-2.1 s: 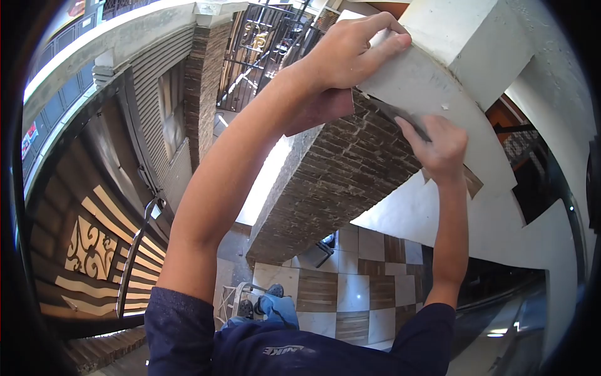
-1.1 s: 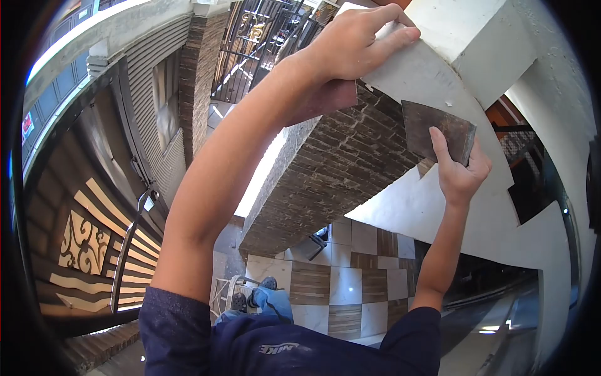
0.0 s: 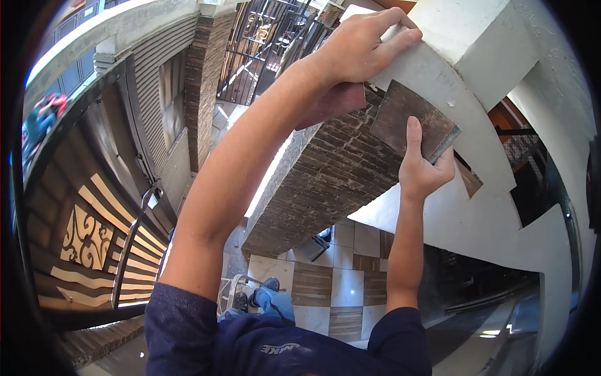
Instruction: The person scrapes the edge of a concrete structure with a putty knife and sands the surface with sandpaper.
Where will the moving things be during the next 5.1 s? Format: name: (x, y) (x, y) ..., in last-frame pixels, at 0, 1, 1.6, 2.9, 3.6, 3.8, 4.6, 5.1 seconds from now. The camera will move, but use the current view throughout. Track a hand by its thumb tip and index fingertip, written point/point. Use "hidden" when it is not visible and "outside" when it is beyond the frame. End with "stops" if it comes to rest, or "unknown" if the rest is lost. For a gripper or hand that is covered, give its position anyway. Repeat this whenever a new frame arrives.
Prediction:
wide metal putty knife: (414, 123) (396, 122) (380, 128) (472, 168) (405, 107) (396, 95) (383, 97) (400, 95)
reddish sandpaper sheet: (335, 102) (326, 92) (329, 96) (333, 104) (338, 212) (319, 169) (317, 161) (313, 139)
left hand: (413, 40)/(407, 40) (416, 39)/(409, 31) (418, 27)/(409, 24) (476, 102)/(467, 91) (408, 110)/(387, 103) (398, 84)/(375, 65) (391, 83)/(377, 66) (408, 83)/(390, 60)
right hand: (413, 119)/(425, 117) (394, 122)/(407, 126) (390, 121)/(392, 118) (475, 177)/(477, 178) (366, 170)/(384, 148) (368, 196)/(373, 190) (362, 245)/(358, 242) (362, 271)/(356, 272)

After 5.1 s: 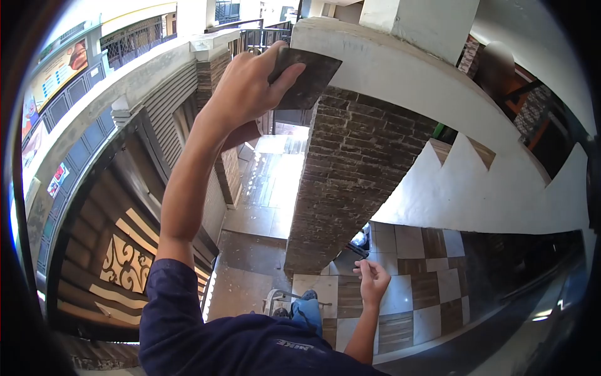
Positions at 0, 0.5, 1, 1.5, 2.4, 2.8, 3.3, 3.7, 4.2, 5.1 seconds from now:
wide metal putty knife: (303, 79) (320, 82) (326, 106) (363, 100) (377, 97) (332, 94) (398, 181) (368, 106) (361, 110) (349, 118)
reddish sandpaper sheet: (241, 135) (246, 116) (272, 172) (311, 160) (326, 163) (302, 172) (313, 173) (322, 174) (334, 182) (353, 196)
left hand: (300, 67)/(286, 57) (326, 80)/(317, 58) (324, 91)/(307, 87) (355, 86)/(341, 82) (371, 84)/(350, 85) (335, 81)/(318, 80) (401, 184)/(395, 169) (371, 95)/(352, 93) (470, 169)/(469, 164) (340, 111)/(335, 114)
right hand: (365, 261)/(360, 262) (358, 266)/(355, 267) (339, 267)/(337, 269) (345, 265)/(343, 267) (342, 268)/(339, 269) (357, 284)/(355, 285) (350, 286)/(346, 287) (355, 284)/(352, 285) (378, 301)/(374, 301) (341, 270)/(337, 271)

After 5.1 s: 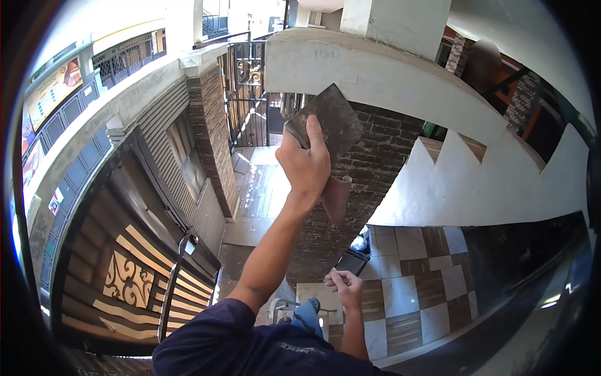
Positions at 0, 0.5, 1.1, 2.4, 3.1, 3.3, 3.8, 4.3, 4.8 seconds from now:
wide metal putty knife: (326, 123) (353, 100) (375, 181) (361, 83) (331, 61) (330, 63) (350, 46) (356, 63) (347, 91)
reddish sandpaper sheet: (335, 198) (378, 174) (355, 267) (262, 111) (259, 110) (259, 113) (264, 112) stops
left hand: (316, 117)/(313, 121) (336, 99)/(339, 102) (358, 191)/(363, 198) (306, 52)/(293, 39) (303, 52)/(292, 38) (303, 56)/(286, 53) (303, 53)/(289, 39) (285, 77)/(275, 65) (326, 85)/(316, 71)
right hand: (336, 274)/(333, 275) (368, 277)/(365, 279) (374, 202)/(376, 191) (380, 69)/(389, 77) (334, 54)/(337, 40) (335, 56)/(333, 43) (350, 46)/(366, 31) (346, 62)/(374, 49) (341, 84)/(357, 69)

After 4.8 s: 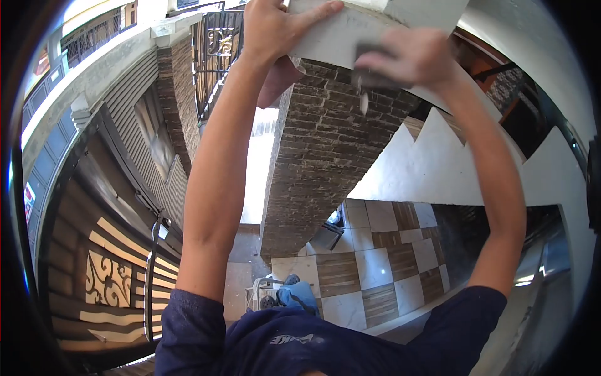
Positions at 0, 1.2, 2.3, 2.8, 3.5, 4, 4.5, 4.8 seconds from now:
wide metal putty knife: (377, 68) (421, 70) (395, 94) (388, 92) (395, 95) (406, 89) (405, 64) (418, 73)
left hand: (358, 57)/(342, 40) (340, 10)/(316, 2) (338, 10)/outside (340, 11)/outside (350, 21)/(335, 12) (336, 9)/outside (329, 17)/(311, 10) (322, 10)/(306, 3)
right hand: (370, 59)/(393, 47) (425, 52)/(442, 62) (397, 91)/(412, 92) (390, 89)/(408, 87) (403, 88)/(420, 100) (413, 83)/(431, 100) (407, 62)/(433, 66) (421, 70)/(444, 75)

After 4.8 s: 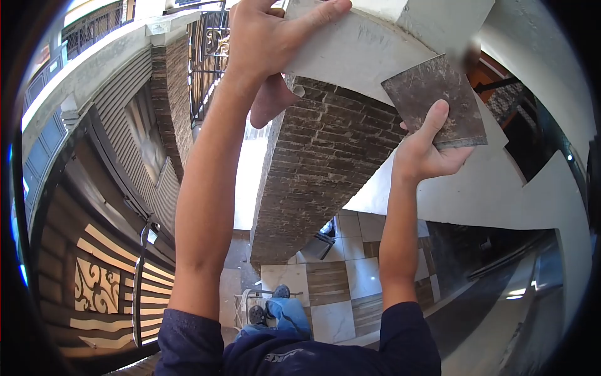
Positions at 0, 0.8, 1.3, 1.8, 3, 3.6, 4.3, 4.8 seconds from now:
wide metal putty knife: (436, 102) (431, 98) (418, 120) (422, 101) (425, 103) (431, 68) (415, 70) (357, 114)
left hand: (329, 16)/(309, 6) (365, 28)/(341, 18) (336, 4)/outside outside outside (288, 1)/outside (335, 32)/(323, 29) (343, 2)/outside
right hand: (441, 101)/(463, 106) (440, 97)/(459, 99) (425, 114)/(443, 124) (430, 99)/(454, 113) (433, 99)/(456, 110) (429, 62)/(454, 54) (413, 73)/(431, 43) (360, 123)/(371, 109)

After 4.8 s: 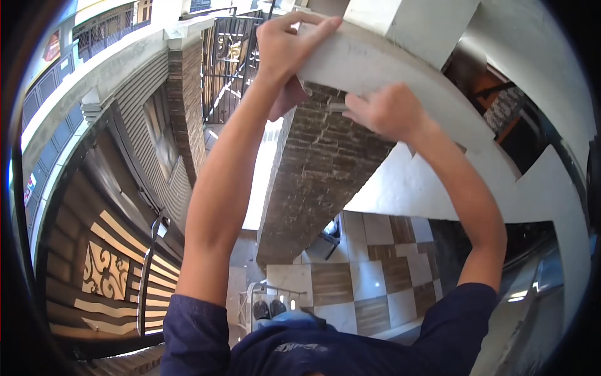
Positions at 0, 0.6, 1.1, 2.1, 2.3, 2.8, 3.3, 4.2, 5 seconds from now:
wide metal putty knife: (349, 108) (383, 72) (392, 70) (387, 137) (376, 133) (375, 119) (347, 138) (388, 114) (369, 87)
left hand: (337, 26)/(320, 21) (321, 30)/(310, 27) (338, 23)/(326, 22) (327, 30)/(315, 31) (352, 43)/(340, 42) (336, 24)/(323, 23) stops
right hand: (352, 115)/(359, 104) (382, 77)/(398, 61) (386, 80)/(407, 61) (390, 141)/(395, 140) (381, 141)/(387, 138) (380, 124)/(384, 120) (352, 140)/(355, 141) (383, 131)/(381, 107) (359, 107)/(363, 76)

